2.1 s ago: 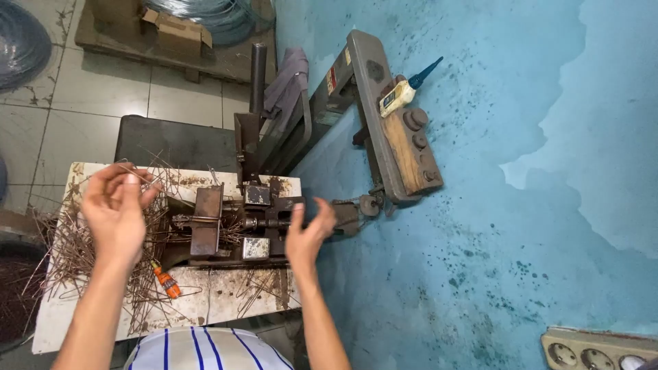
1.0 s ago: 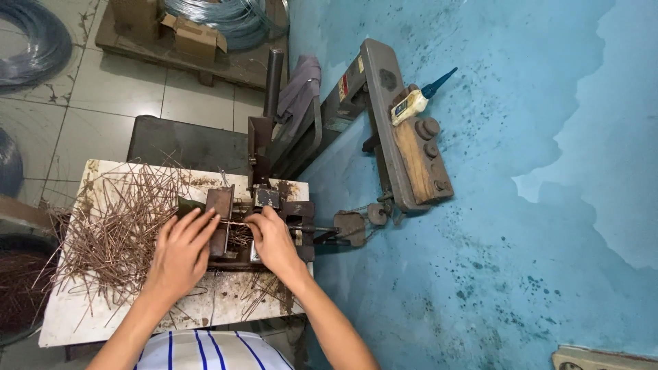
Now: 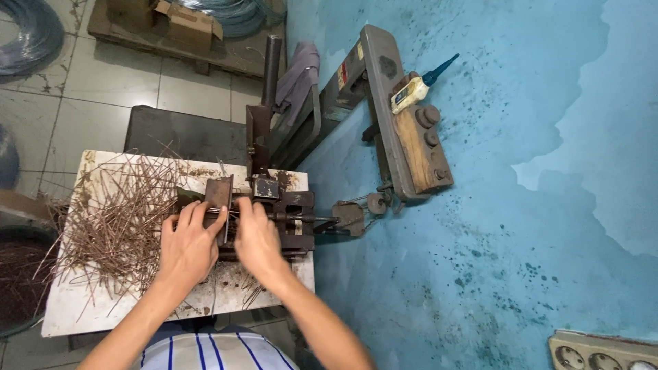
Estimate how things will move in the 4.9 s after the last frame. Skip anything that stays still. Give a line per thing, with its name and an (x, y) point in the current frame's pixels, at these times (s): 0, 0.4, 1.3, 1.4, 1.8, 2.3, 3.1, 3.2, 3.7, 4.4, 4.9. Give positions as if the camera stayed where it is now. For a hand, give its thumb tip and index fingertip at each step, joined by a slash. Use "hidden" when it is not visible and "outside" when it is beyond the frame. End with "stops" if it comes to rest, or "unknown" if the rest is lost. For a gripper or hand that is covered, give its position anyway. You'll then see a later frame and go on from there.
left hand: (210, 239)/(223, 214) (211, 235)/(224, 210) (233, 244)/(233, 206) (233, 243)/(237, 209) (231, 248)/(237, 215) (238, 247)/(237, 218) (248, 254)/(223, 191) (246, 254)/(222, 192) (240, 250)/(220, 194) stops
right hand: (243, 231)/(237, 208) (215, 246)/(239, 223) (323, 217)/(345, 214) (326, 211)/(348, 211) (321, 210)/(338, 210) (323, 208)/(336, 210) (316, 215)/(321, 218) (316, 213)/(323, 219) (312, 209)/(322, 214) (311, 203)/(321, 208) (309, 203)/(316, 207)

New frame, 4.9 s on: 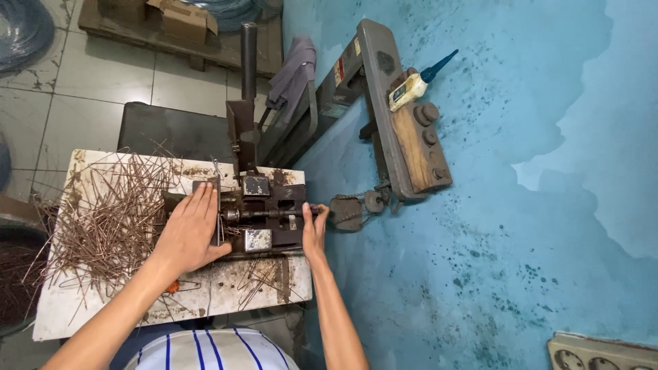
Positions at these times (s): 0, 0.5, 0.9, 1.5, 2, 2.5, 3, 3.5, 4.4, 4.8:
hinged metal clamp lever with black handle: (246, 103) (246, 103) (246, 103) (250, 103) (275, 200) (267, 244) stops
left hand: (234, 247)/(216, 195) (233, 245)/(216, 196) (234, 245)/(215, 196) (232, 98)/(229, 120) (259, 226)/(266, 182) (245, 260)/(260, 214) (294, 328)/(284, 303) (288, 307)/(276, 303) stops
right hand: (306, 202)/(313, 205) (302, 203)/(311, 206) (303, 204)/(311, 207) (296, 207)/(312, 208) (294, 208)/(311, 209) (327, 209)/(318, 201) (304, 253)/(314, 235) (367, 238)/(374, 254) (309, 215)/(310, 202) (356, 256)/(354, 267)

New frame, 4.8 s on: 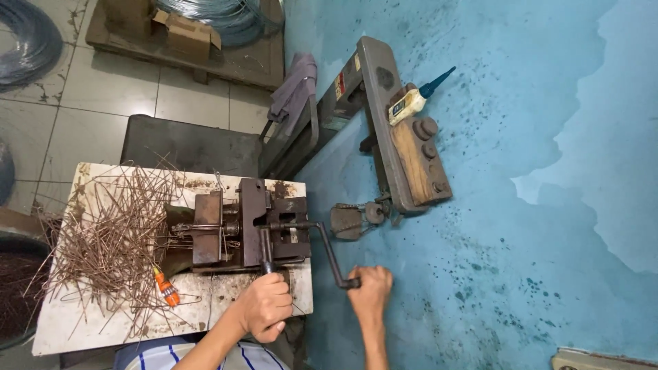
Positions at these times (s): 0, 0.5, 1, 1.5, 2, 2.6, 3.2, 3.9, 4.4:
left hand: (286, 323)/(278, 317) (287, 323)/(276, 319) (284, 323)/(275, 319) (286, 322)/(277, 317) (282, 327)/(275, 322) (284, 323)/(277, 319) (282, 326)/(277, 321) (283, 324)/(275, 312) (239, 266)/(260, 224)
right hand: (356, 270)/(354, 281) (326, 172)/(336, 156) (332, 288)/(326, 280) (350, 166)/(352, 160) (318, 282)/(322, 281) (359, 169)/(358, 172) (314, 229)/(313, 224) (353, 264)/(357, 284) (348, 271)/(352, 287)

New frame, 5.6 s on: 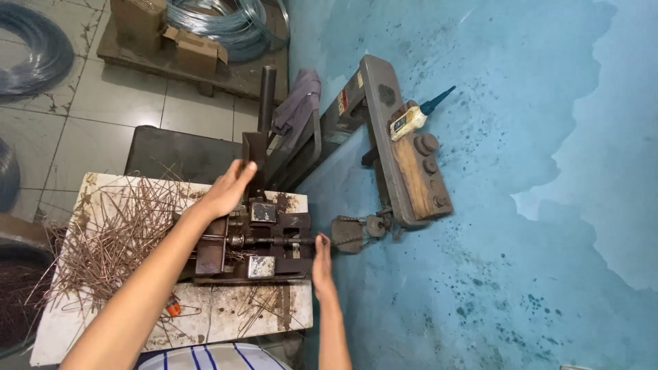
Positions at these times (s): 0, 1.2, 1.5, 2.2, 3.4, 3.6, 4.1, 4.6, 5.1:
thin copper wire piece: hidden hidden hidden (159, 244) (177, 218) (160, 197) (196, 229) (218, 235) (225, 233)
left hand: (260, 163)/(241, 162) (240, 188)/(217, 187) (171, 215)/(165, 205) (156, 262)/(159, 235) (183, 227)/(179, 212) (161, 202)/(149, 192) (166, 241)/(159, 228) (185, 237)/(178, 226) (212, 267)/(223, 237)
right hand: (319, 235)/(319, 234) (331, 228)/(333, 235) (333, 232)/(338, 236) (333, 231)/(341, 240) (333, 231)/(338, 236) (333, 232)/(336, 234) (227, 243)/(246, 210) (253, 242)/(253, 241) (238, 241)/(233, 235)

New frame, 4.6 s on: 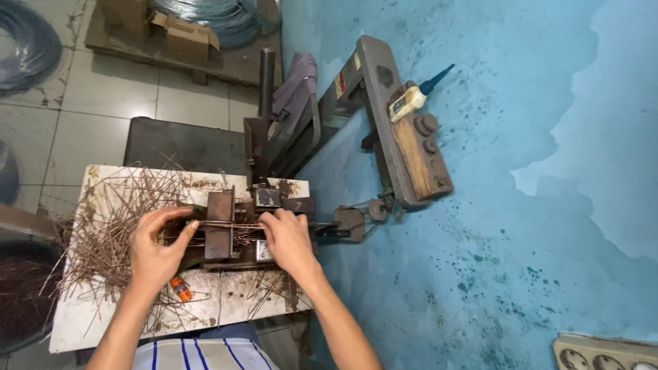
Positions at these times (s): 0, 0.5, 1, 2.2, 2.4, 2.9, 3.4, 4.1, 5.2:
left hand: (194, 226)/(187, 215) (222, 254)/(231, 225) (222, 254)/(230, 225) (237, 250)/(228, 223) (249, 254)/(228, 220) (241, 254)/(244, 216) (237, 257)/(240, 226) (240, 255)/(241, 226) (250, 252)/(234, 212)
right hand: (261, 229)/(261, 228) (246, 228)/(240, 223) (260, 230)/(245, 222) (218, 259)/(231, 261) (256, 256)/(264, 250) (327, 219)/(344, 222) (327, 216)/(335, 222) (330, 213)/(335, 222) (311, 214)/(333, 223)

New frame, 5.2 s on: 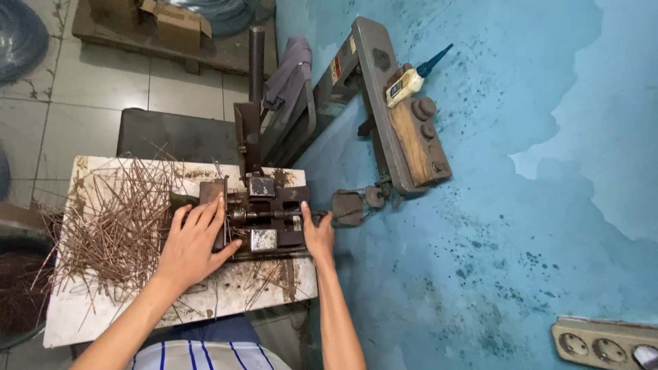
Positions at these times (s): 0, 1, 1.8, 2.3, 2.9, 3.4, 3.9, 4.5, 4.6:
hinged metal clamp lever with black handle: (253, 105) (253, 105) (252, 110) (272, 238) (270, 246) stops
left hand: (243, 243)/(226, 202) (244, 243)/(225, 202) (247, 107)/(262, 144) (263, 262)/(269, 209) (296, 319)/(292, 285) (286, 300)/(284, 290) stops
right hand: (305, 204)/(329, 212) (293, 208)/(325, 215) (303, 207)/(314, 214) (301, 208)/(313, 215) (298, 240)/(313, 219) (354, 293)/(352, 276) (323, 170)/(324, 157) (366, 271)/(362, 265) (373, 235)/(374, 239)

